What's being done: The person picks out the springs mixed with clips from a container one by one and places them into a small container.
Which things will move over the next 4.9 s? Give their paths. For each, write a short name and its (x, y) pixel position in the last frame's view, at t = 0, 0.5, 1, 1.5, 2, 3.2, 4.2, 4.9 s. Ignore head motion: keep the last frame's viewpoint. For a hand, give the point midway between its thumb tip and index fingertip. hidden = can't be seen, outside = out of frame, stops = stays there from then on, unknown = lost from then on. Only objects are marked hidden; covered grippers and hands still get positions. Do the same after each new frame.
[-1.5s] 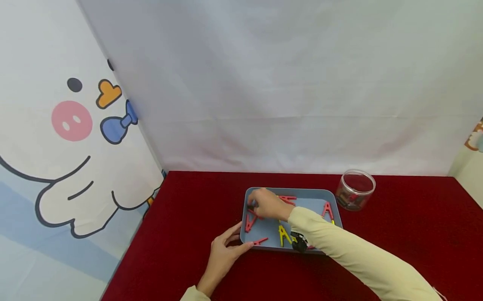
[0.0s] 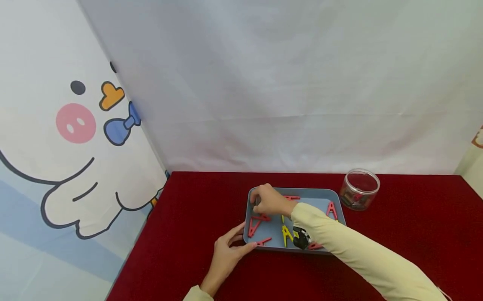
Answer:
small metal spring: (257, 201) (259, 202) (268, 203) (274, 205) (279, 209) (302, 212) (318, 207) (342, 188)
right hand: (250, 204) (255, 200) (263, 201) (271, 201) (276, 206) (298, 210) (314, 204) (335, 187)

